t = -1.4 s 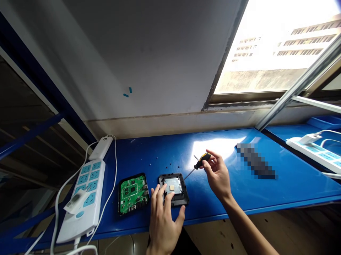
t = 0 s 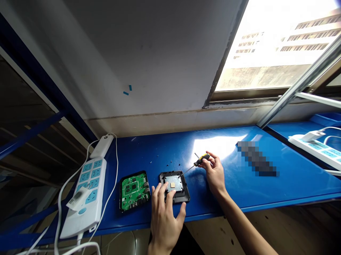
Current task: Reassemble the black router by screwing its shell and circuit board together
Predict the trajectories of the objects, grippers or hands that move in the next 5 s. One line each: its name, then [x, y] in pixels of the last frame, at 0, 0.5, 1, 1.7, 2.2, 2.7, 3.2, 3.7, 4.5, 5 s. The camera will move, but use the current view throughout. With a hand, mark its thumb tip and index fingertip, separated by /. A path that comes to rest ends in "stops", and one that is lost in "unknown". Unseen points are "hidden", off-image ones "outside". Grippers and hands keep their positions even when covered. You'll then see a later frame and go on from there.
black and yellow screwdriver: [199, 162] [199, 163] [199, 162] [200, 162] [200, 161] [198, 161] [199, 161] [198, 161] [194, 157] [180, 155]
left hand: [179, 201]/[176, 192] [180, 202]/[176, 191] [181, 201]/[176, 189] [187, 191]/[179, 175] [183, 189]/[177, 175] [181, 187]/[178, 181] [184, 189]/[181, 178] stops
right hand: [203, 158]/[206, 152] [204, 158]/[206, 152] [204, 158]/[206, 151] [204, 158]/[207, 152] [205, 158]/[207, 151] [203, 158]/[206, 151] [204, 159]/[207, 152] [204, 159]/[206, 152] [197, 154]/[199, 143] [181, 151]/[177, 140]

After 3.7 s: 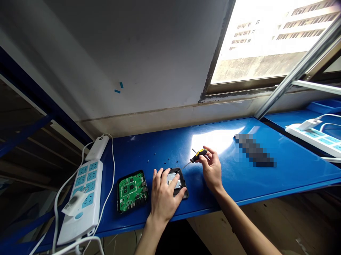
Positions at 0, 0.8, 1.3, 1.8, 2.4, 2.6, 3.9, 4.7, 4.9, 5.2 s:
black and yellow screwdriver: [196, 157] [190, 153] [176, 153] [175, 154] [176, 154] [178, 155] [178, 164] [177, 163] [179, 165] [179, 165]
left hand: [182, 186]/[179, 174] [182, 186]/[179, 174] [182, 186]/[179, 175] [182, 186]/[179, 175] [181, 186]/[178, 175] [181, 186]/[179, 175] [173, 183]/[170, 172] stops
right hand: [201, 154]/[203, 147] [194, 150]/[196, 139] [176, 148]/[173, 138] [177, 149]/[173, 139] [179, 150]/[174, 140] [180, 152]/[176, 141] [177, 159]/[174, 151] [175, 161]/[170, 147] [176, 162]/[172, 151] [176, 164]/[173, 148]

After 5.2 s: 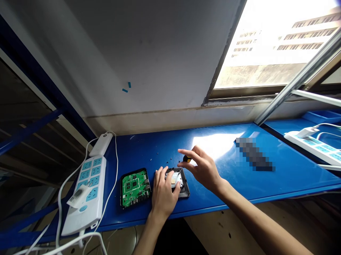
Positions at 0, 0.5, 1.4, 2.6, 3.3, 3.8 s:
right hand: [181, 162]/[179, 147] [179, 161]/[179, 153] [182, 161]/[179, 152] [184, 161]/[179, 145] [182, 160]/[182, 154] [185, 159]/[180, 153]

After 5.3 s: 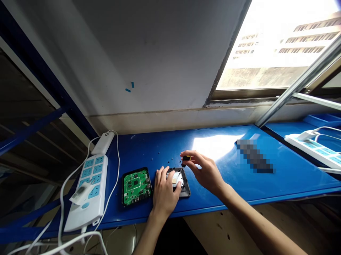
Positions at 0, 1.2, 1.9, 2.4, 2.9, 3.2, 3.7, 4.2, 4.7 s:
black and yellow screwdriver: [184, 163] [197, 156] [207, 173] [207, 174] [206, 174] [207, 174] [206, 174] [207, 174] [195, 162]
left hand: [176, 181]/[175, 171] [177, 183]/[176, 171] [170, 181]/[178, 186] [172, 181]/[181, 187] [171, 182]/[182, 185] stops
right hand: [185, 161]/[181, 156] [202, 155]/[203, 147] [217, 168]/[217, 162] [217, 170]/[217, 164] [218, 171]/[217, 165] [217, 171]/[217, 165] [217, 171]/[216, 166] [218, 171]/[217, 166] [199, 155]/[196, 147]

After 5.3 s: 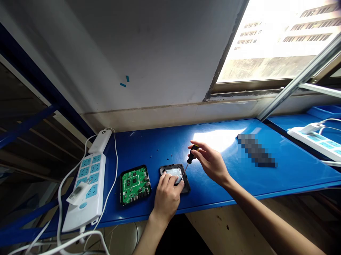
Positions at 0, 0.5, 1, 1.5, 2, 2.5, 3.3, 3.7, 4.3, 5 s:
right hand: [193, 151]/[190, 142] [193, 151]/[190, 142] [192, 150]/[189, 141] [190, 148]/[187, 141] [197, 147]/[194, 144] [201, 148]/[198, 145] stops

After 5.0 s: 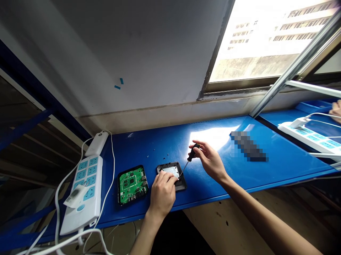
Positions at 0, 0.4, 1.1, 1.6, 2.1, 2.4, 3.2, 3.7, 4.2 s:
black and yellow screwdriver: [191, 157] [191, 156] [188, 158] [179, 164] [182, 164] [184, 166] stops
right hand: [195, 147]/[192, 141] [195, 147]/[192, 141] [191, 153]/[188, 145] [181, 165]/[172, 159] [177, 166]/[176, 157] [186, 165]/[179, 154] [182, 168]/[177, 158] [182, 167]/[174, 156] [180, 168]/[176, 162]

